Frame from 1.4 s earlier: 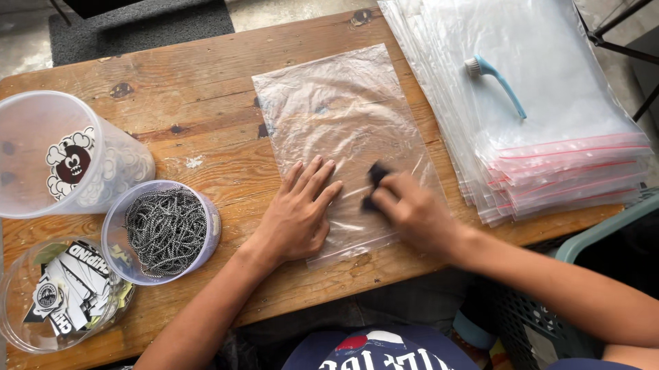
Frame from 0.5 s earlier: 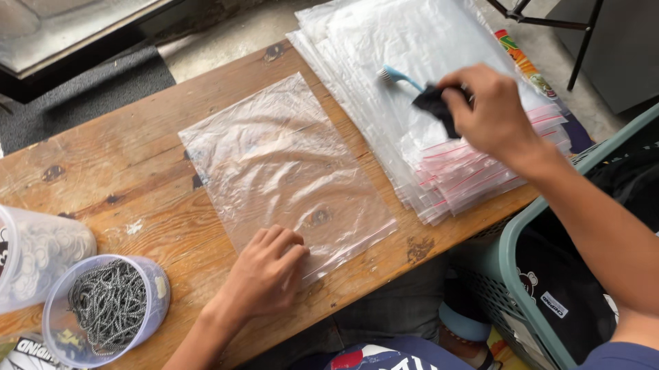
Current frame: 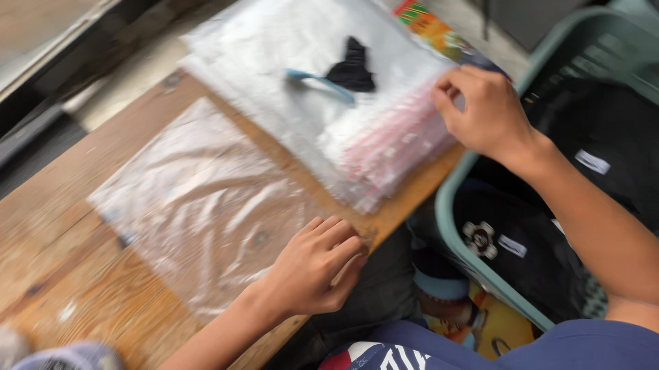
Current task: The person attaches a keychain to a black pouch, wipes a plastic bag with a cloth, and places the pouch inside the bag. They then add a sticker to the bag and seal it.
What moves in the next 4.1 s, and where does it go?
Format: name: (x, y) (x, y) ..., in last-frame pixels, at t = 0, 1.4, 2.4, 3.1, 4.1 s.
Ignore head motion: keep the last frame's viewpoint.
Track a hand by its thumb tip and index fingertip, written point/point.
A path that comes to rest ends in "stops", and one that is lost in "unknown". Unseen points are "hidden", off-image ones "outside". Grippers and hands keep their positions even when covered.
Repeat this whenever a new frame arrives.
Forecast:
clear plastic zip bag: (206, 211) (206, 211) (206, 211) (206, 211) (169, 254)
black pouch with skull keychain: (520, 247) (572, 211) (291, 243) (196, 196) (185, 214)
left hand: (363, 262)/(361, 264) (460, 151)/(478, 114) (203, 262)/(189, 250) (194, 291)/(166, 274) (257, 316)/(257, 316)
right hand: (442, 99)/(441, 101) outside/(658, 208) (366, 228)/(350, 219) (223, 165)/(231, 155) (276, 283)/(280, 279)

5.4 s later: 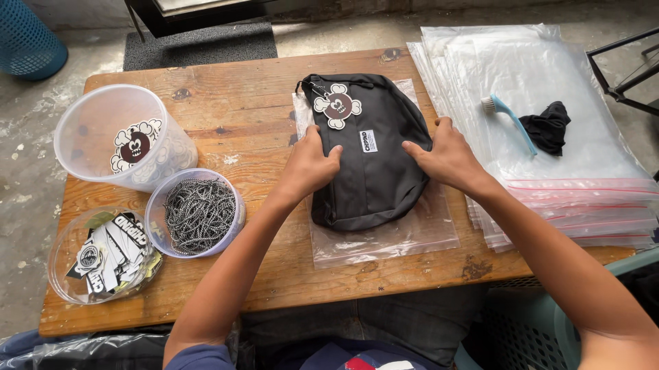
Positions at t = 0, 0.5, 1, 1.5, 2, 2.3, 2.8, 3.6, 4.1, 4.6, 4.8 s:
clear plastic zip bag: (373, 177) (373, 177) (373, 177) (373, 177) (373, 177) (373, 177) (373, 177) (354, 101) (343, 96) (338, 96) (335, 88)
black pouch with skull keychain: (369, 149) (369, 130) (391, 164) (380, 170) (389, 171) (405, 178) (461, 195) (454, 234) (446, 220) (425, 209) (398, 207)
left hand: (341, 154)/(318, 136) (345, 121)/(330, 113) (362, 136)/(354, 140) (387, 154)/(388, 147) (399, 153)/(398, 147) (398, 141)/(390, 148) (370, 219)/(368, 207) (359, 169)/(354, 177) (364, 163)/(363, 166) (372, 171)/(372, 169) (370, 171)/(368, 165)
right hand: (407, 150)/(439, 131) (415, 123)/(424, 102) (437, 153)/(445, 134) (374, 186)/(398, 165) (382, 179)/(403, 149) (398, 182)/(420, 155) (451, 190)/(473, 170) (446, 251)/(456, 222) (435, 223)/(448, 186) (402, 187)/(432, 169) (411, 170)/(429, 166)

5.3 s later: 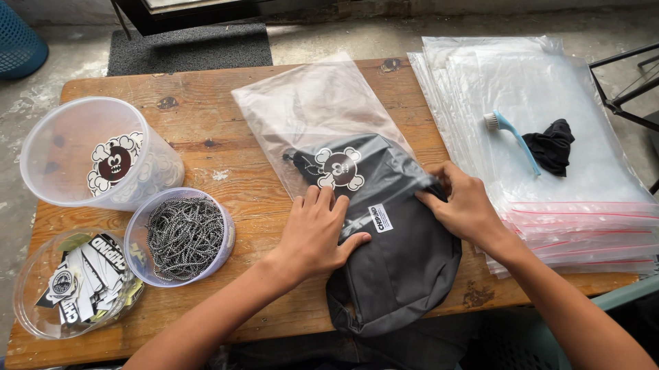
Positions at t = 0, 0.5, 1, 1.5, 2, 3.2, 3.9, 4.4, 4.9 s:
clear plastic zip bag: (327, 139) (343, 146) (350, 143) (351, 145) (349, 143) (357, 145) (363, 144) (366, 132) (366, 132)
black pouch with skull keychain: (389, 228) (382, 223) (368, 200) (366, 186) (359, 173) (359, 139) stops
left hand: (366, 243)/(342, 216) (361, 274)/(340, 234) (355, 266)/(337, 232) (352, 238)/(338, 236) (356, 228)/(333, 240) (332, 236)/(325, 220) (316, 241)/(327, 221) (151, 310)/(146, 314) outside
right hand: (421, 200)/(428, 180) (433, 211)/(434, 193) (425, 210)/(436, 207) (420, 216)/(433, 214) (393, 255)/(419, 194) (440, 221)/(438, 210) (456, 231)/(453, 227) (245, 271)/(251, 260) (93, 294)/(86, 280)

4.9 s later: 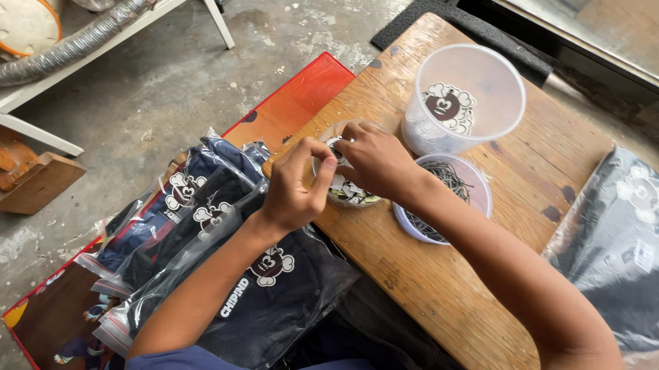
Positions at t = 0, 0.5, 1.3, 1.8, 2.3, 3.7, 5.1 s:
clear plastic zip bag: (613, 252) (613, 252) (605, 264) (612, 258) (603, 258) (589, 250) (592, 254)
square white sticker with round logo: hidden hidden outside (647, 279) stops
left hand: (331, 164)/(332, 169) (357, 164)/(357, 170) (562, 348)/(603, 338) (622, 340)/(625, 341) (581, 339)/(615, 325) (553, 324)/(581, 316) (560, 332)/(595, 329)
right hand: (343, 175)/(347, 161) (360, 152)/(363, 152) outside (574, 323)/(607, 300) outside outside outside

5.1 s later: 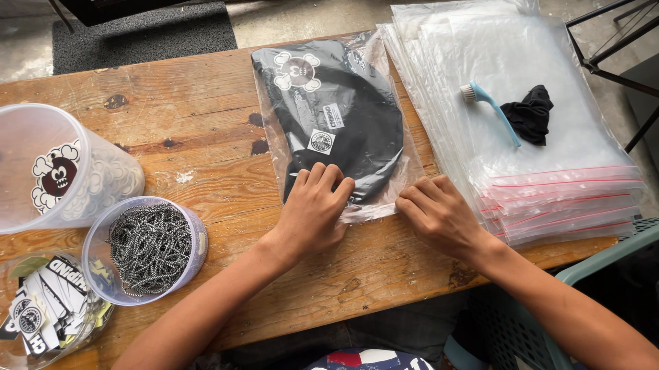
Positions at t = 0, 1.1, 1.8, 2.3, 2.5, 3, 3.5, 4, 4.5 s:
right hand: (402, 207)/(400, 210) (392, 207)/(390, 210) (398, 206)/(400, 209) (392, 208)/(393, 210) (382, 211)/(387, 210) (378, 212)/(382, 212) (376, 213)/(377, 213) (371, 214)/(372, 214) (368, 212)/(373, 217)

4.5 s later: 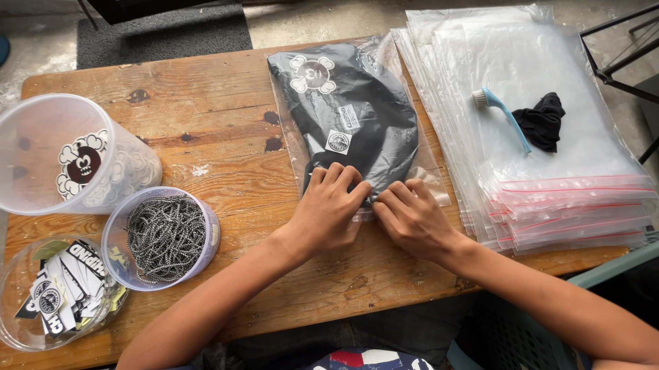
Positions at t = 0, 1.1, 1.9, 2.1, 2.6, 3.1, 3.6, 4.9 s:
left hand: (354, 223)/(363, 204) (343, 225)/(352, 204) (332, 233)/(350, 204) (330, 233)/(349, 203) (329, 231)/(347, 201) (321, 237)/(345, 200) (321, 237)/(343, 200) (312, 213)/(345, 197)
right hand: (379, 212)/(383, 216) (366, 215)/(371, 216) (365, 218)/(368, 223) (358, 218)/(363, 219) (353, 220)/(360, 223) (351, 220)/(357, 224) (348, 222)/(354, 225) (330, 226)/(333, 224)

